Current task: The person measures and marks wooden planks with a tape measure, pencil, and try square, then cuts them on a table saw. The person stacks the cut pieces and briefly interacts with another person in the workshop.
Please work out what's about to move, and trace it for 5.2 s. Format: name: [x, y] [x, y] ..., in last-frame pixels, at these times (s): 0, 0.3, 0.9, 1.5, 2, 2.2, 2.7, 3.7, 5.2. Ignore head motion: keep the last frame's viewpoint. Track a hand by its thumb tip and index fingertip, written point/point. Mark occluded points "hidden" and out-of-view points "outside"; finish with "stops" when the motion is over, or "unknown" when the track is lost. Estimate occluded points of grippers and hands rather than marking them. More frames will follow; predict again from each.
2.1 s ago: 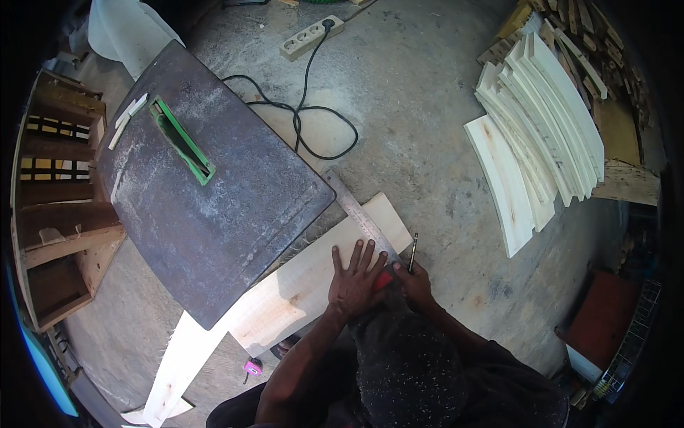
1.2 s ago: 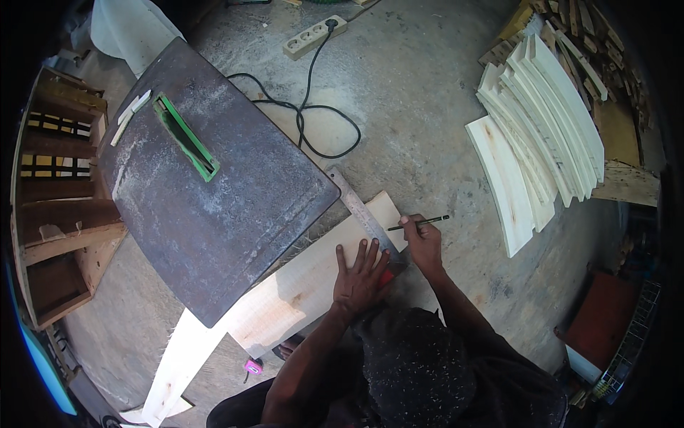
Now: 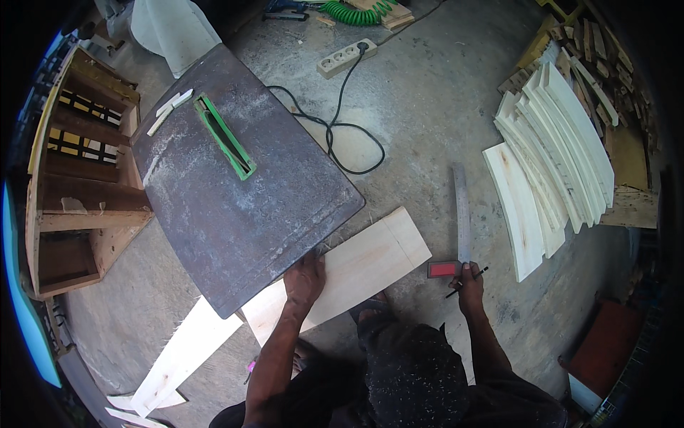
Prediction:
short pale wooden plank: [340, 276] [340, 284] [279, 304] [238, 284] [219, 259] [217, 255] [215, 250] [212, 245] [203, 240]
black pencil: [467, 282] [468, 285] [473, 301] [473, 301] [473, 301] [473, 301] [473, 301] [473, 301] hidden
left hand: [323, 259]/[315, 251] [330, 264]/[316, 264] [246, 271]/[230, 282] [191, 255]/[195, 279] [172, 232]/[173, 256] [170, 229]/[171, 255] [168, 224]/[169, 250] [165, 221]/[166, 247] [164, 211]/[166, 235]
right hand: [464, 264]/[457, 265] [467, 253]/[476, 247] [385, 223]/[382, 196] [332, 212]/[329, 185] [310, 182]/[310, 159] [304, 180]/[304, 158] [300, 174]/[299, 153] [297, 164]/[295, 147] [295, 151]/[291, 134]

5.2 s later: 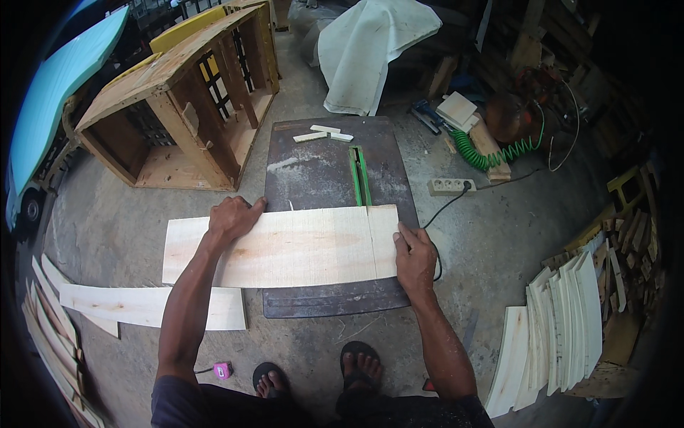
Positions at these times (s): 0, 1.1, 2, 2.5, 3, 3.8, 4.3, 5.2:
short pale wooden plank: [283, 248] [284, 243] [281, 238] [280, 236] [281, 233] [280, 229] [280, 226] [280, 220]
left hand: [265, 200]/[245, 217] [266, 195]/[246, 212] [265, 191]/[247, 207] [266, 188]/[249, 207] [267, 187]/[249, 205] [265, 183]/[249, 202] [266, 180]/[250, 197] [267, 175]/[253, 193]
right hand: [398, 237]/[402, 224] [399, 230]/[402, 217] [398, 225]/[402, 213] [398, 222]/[402, 212] [398, 219]/[402, 209] [397, 214]/[401, 203] [397, 211]/[401, 201] [397, 205]/[401, 196]

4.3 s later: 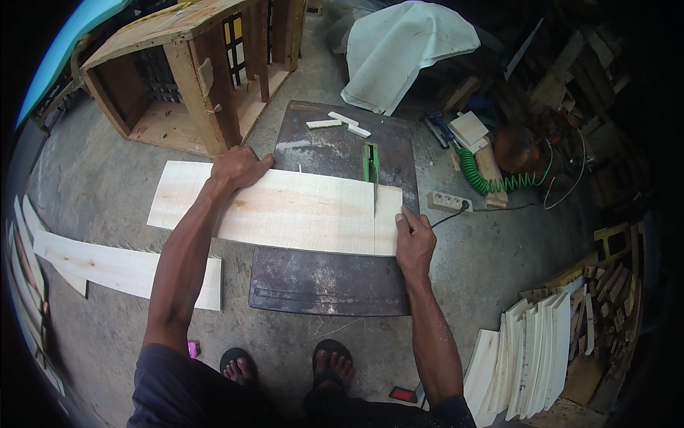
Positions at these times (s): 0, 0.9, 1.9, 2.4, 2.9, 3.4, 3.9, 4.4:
short pale wooden plank: [277, 209] [277, 203] [278, 196] [278, 193] [277, 189] [276, 186] [277, 184] [276, 180]
left hand: [271, 158]/[249, 173] [273, 152]/[253, 168] [274, 147]/[254, 161] [275, 145]/[254, 156] [275, 142]/[258, 153] [276, 140]/[258, 149] [280, 138]/[261, 146] [281, 134]/[264, 143]
right hand: [400, 218]/[405, 208] [401, 212]/[405, 202] [402, 205]/[406, 195] [402, 201]/[406, 193] [403, 198]/[406, 190] [402, 195]/[406, 187] [404, 191]/[408, 184] [405, 187]/[409, 180]

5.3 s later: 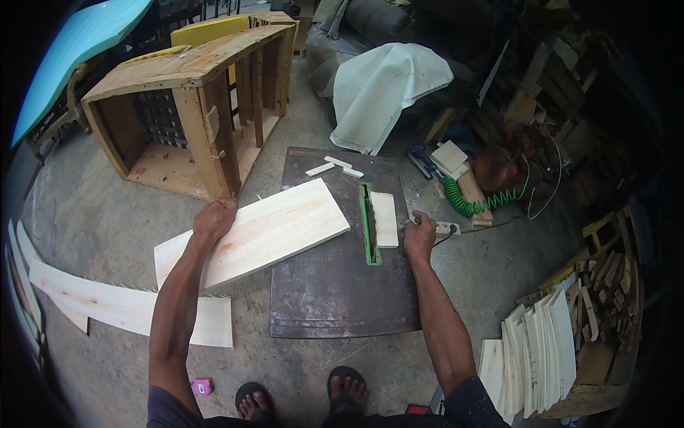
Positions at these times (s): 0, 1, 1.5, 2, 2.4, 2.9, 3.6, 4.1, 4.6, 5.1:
short pale wooden plank: [262, 234] [255, 238] [251, 237] [247, 248] [279, 274] [502, 333] hidden hidden hidden hidden
long pale wooden plank: [120, 308] [120, 308] [120, 308] [120, 308] [120, 308] [120, 308] [120, 308] [125, 305] [121, 325] [125, 330]
small pale wooden block: [385, 220] [382, 215] [393, 206] [512, 153] [499, 161] [499, 161] hidden hidden hidden hidden
left hand: [233, 199]/[220, 212] [228, 206]/[213, 217] [222, 204]/[208, 217] [204, 203]/[193, 229] [265, 191]/[238, 216] [509, 330]/[510, 282] [271, 259]/[266, 243] [195, 296]/[190, 294] [195, 342]/[190, 333] [194, 358]/[186, 338]
right hand: [401, 216]/[412, 209] [392, 240]/[395, 223] [396, 232]/[409, 221] [493, 200]/[514, 185] [425, 338]/[450, 271] [501, 367]/[506, 338] [425, 379]/[421, 378] [354, 382]/[351, 374] [348, 385]/[345, 378] [355, 387]/[352, 381]

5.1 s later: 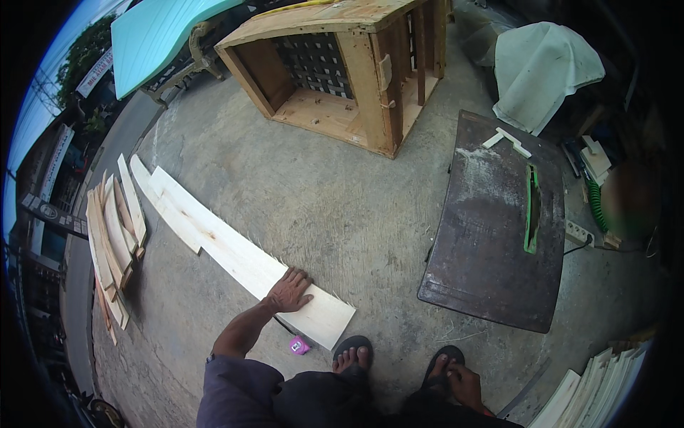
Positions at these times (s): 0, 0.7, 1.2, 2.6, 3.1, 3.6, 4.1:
long pale wooden plank: [244, 260] [246, 255] [338, 318] [372, 324] stops
black pencil: [503, 423] [503, 423] [503, 423] [475, 365] [550, 378] [489, 363] [445, 342]
pink tape measure: [299, 346] [299, 346] hidden [456, 369] [388, 328] [381, 326] [378, 328]
left hand: [309, 300]/[308, 280] [302, 305]/[302, 281] [405, 356]/[418, 335] [433, 377]/[436, 354] [376, 334]/[373, 327] stops
right hand: [449, 374]/[449, 367] [417, 376]/[420, 354] [489, 373]/[488, 367] [439, 370]/[433, 373] [539, 377]/[536, 383] [485, 354]/[469, 361] [418, 340]/[428, 346]

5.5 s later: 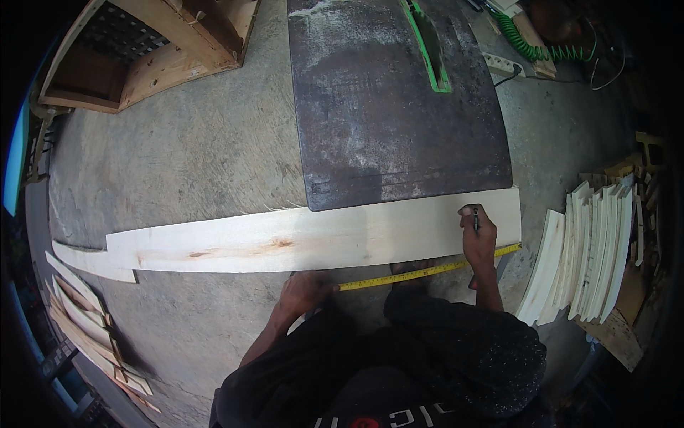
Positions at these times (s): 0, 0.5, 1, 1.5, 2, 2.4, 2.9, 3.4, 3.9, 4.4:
long pale wooden plank: [315, 239] [315, 239] [323, 237] [373, 231] [380, 232] [377, 227] [382, 224] [391, 235] [393, 224] [391, 224]
try square with red handle: [497, 262] [497, 269] [490, 280] [535, 231] [429, 236] [428, 235] [431, 239] [428, 241] [432, 238] [432, 235]
black pencil: [476, 221] [501, 275] [486, 290] [529, 251] [450, 256] [447, 264] [455, 267] [455, 268] [455, 262] [478, 260]
pink tape measure: [318, 290] [277, 257] [243, 227] [311, 226] [332, 280] [349, 288] [371, 298] stops
left hand: [332, 289]/[321, 290] [302, 296]/[288, 287] [260, 228]/[245, 217] [333, 209]/[326, 191] [337, 293]/[339, 279] [412, 275]/[424, 239] [420, 264]/[423, 222] [395, 218]/[379, 196] [421, 278]/[422, 238] [420, 281]/[427, 246]
right hand: [469, 211]/[466, 214] [484, 277]/[494, 283] [482, 287]/[472, 291] [523, 245]/[517, 249] [434, 265]/[429, 266] [432, 269]/[424, 269] [437, 270]/[431, 270] [438, 272]/[431, 272] [439, 266]/[432, 266] [469, 244]/[462, 246]

